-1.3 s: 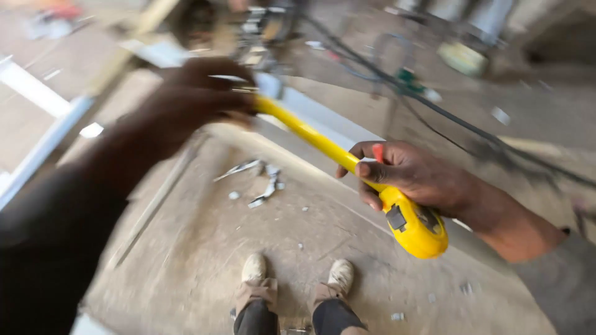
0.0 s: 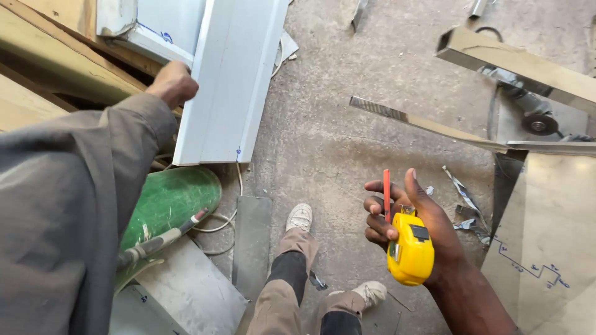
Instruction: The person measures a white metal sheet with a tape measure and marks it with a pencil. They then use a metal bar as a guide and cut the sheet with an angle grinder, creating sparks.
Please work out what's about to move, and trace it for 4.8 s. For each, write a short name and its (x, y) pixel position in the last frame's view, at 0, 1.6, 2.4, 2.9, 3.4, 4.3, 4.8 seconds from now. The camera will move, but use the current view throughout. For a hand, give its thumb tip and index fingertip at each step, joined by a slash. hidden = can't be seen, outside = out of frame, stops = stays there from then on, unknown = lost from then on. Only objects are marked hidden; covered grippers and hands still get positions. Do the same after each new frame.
yellow tape measure: (410, 248) hidden hidden hidden hidden hidden outside
long white folded metal sheet: (231, 79) outside outside outside outside outside outside
left hand: (191, 91)/(193, 78) outside outside outside outside outside outside
right hand: (411, 170)/(370, 188) outside unknown

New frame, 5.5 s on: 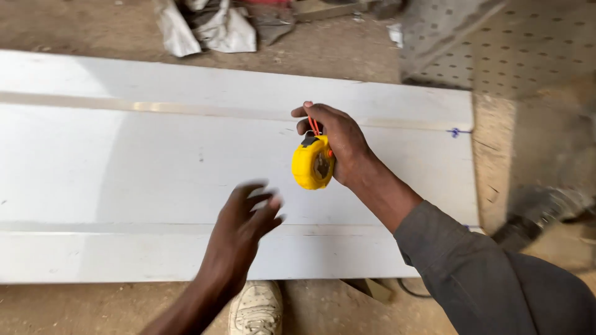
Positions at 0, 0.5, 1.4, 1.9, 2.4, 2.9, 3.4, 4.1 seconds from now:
yellow tape measure: (313, 163) (200, 173) (409, 194) (293, 148) (330, 135) (339, 107) (421, 102) (478, 114)
left hand: (274, 203)/(266, 189) (209, 187)/(188, 178) outside (44, 110)/(44, 112) (58, 141)/(64, 138) (90, 136)/(100, 128) (244, 102)/(256, 92) (312, 103)/(315, 102)
right hand: (308, 105)/(296, 118) (160, 173)/(193, 144) (414, 154)/(410, 162) (288, 141)/(285, 146) (304, 124)/(306, 128) (326, 102)/(331, 100) (427, 95)/(425, 95) (468, 120)/(467, 108)

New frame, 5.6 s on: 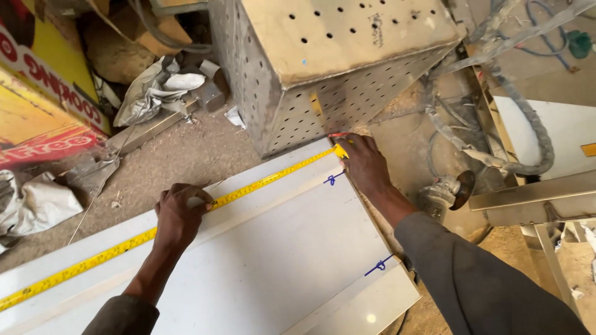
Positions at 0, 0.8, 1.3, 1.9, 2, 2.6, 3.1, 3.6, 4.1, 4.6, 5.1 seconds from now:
yellow tape measure: (340, 150) (352, 148) (336, 154) (332, 157) (331, 157) (343, 161) (352, 158) (353, 153) (356, 153) (359, 148) (360, 147)
thin metal rod: (101, 182) (101, 182) (101, 182) (71, 178) (33, 203) (340, 253) (356, 237) (325, 217) (271, 197) (425, 191) (425, 185)
left hand: (208, 205)/(209, 202) (208, 202)/(209, 200) (204, 203)/(207, 202) (201, 204)/(206, 204) (200, 204)/(206, 203) (204, 209)/(211, 205) (248, 194)/(246, 190) (261, 180)/(259, 180) (263, 181)/(262, 182) (271, 179)/(271, 178) (270, 180)/(271, 178)
right hand: (343, 160)/(338, 140) (339, 168)/(331, 154) (159, 168)/(146, 173) (86, 159)/(89, 163) (48, 167)/(60, 170) (383, 257)/(364, 236) (445, 272)/(423, 250) (387, 257)/(365, 240) (282, 203)/(273, 196) (340, 167)/(327, 164) (346, 164)/(326, 161)

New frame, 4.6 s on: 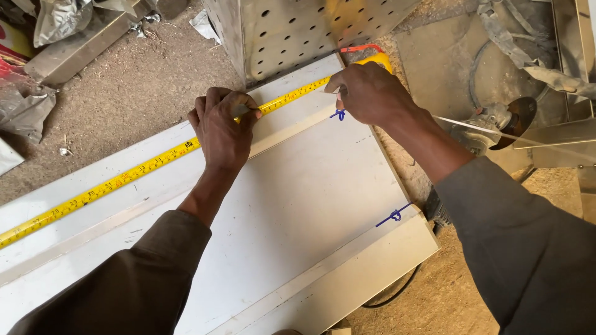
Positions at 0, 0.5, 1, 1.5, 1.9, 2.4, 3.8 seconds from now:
yellow tape measure: (377, 63) (378, 62) (374, 64) (369, 69) (369, 71) (372, 77) (370, 65)
thin metal rod: (466, 126) (466, 117) (463, 137) (520, 191) (521, 193) (474, 128) (465, 106)
right hand: (349, 94)/(331, 90) (356, 89)/(329, 86) (350, 96)/(327, 87) (346, 102)/(328, 90) (345, 101)/(326, 90) (346, 128)/(333, 131) (351, 93)/(324, 89)

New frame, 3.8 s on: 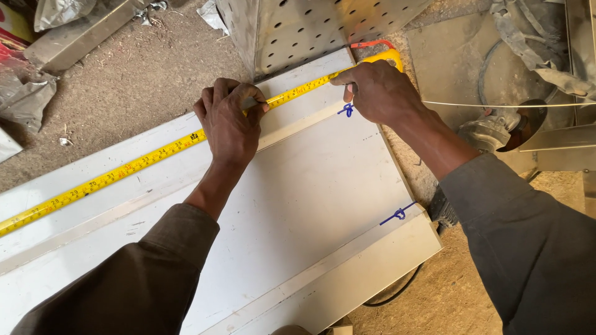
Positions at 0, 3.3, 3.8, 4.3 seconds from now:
yellow tape measure: (386, 60) outside outside (439, 300)
left hand: (261, 107)/(261, 105) outside outside outside

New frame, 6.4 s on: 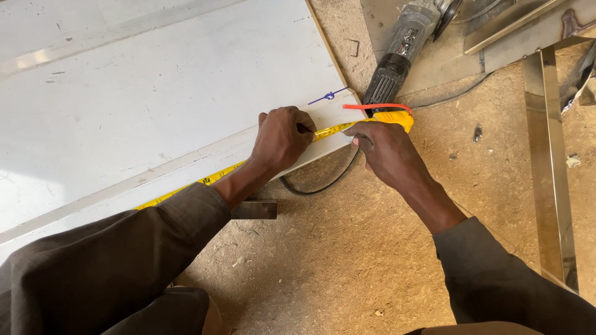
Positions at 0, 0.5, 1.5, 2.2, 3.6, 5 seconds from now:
yellow tape measure: (394, 120) (393, 123) (394, 119) (394, 119) (399, 114) (497, 26)
thin metal rod: (463, 210) (473, 213) (504, 229) (455, 161) hidden hidden
left hand: (307, 137)/(314, 133) (306, 137)/(315, 133) (305, 137)/(314, 133) (307, 138)/(314, 135) (318, 136)/(324, 133) (132, 115)/(159, 122)
right hand: (361, 139)/(346, 132) (358, 140)/(345, 135) (360, 138)/(349, 132) (360, 141)/(354, 144) (377, 132)/(413, 109) (457, 53)/(491, 22)

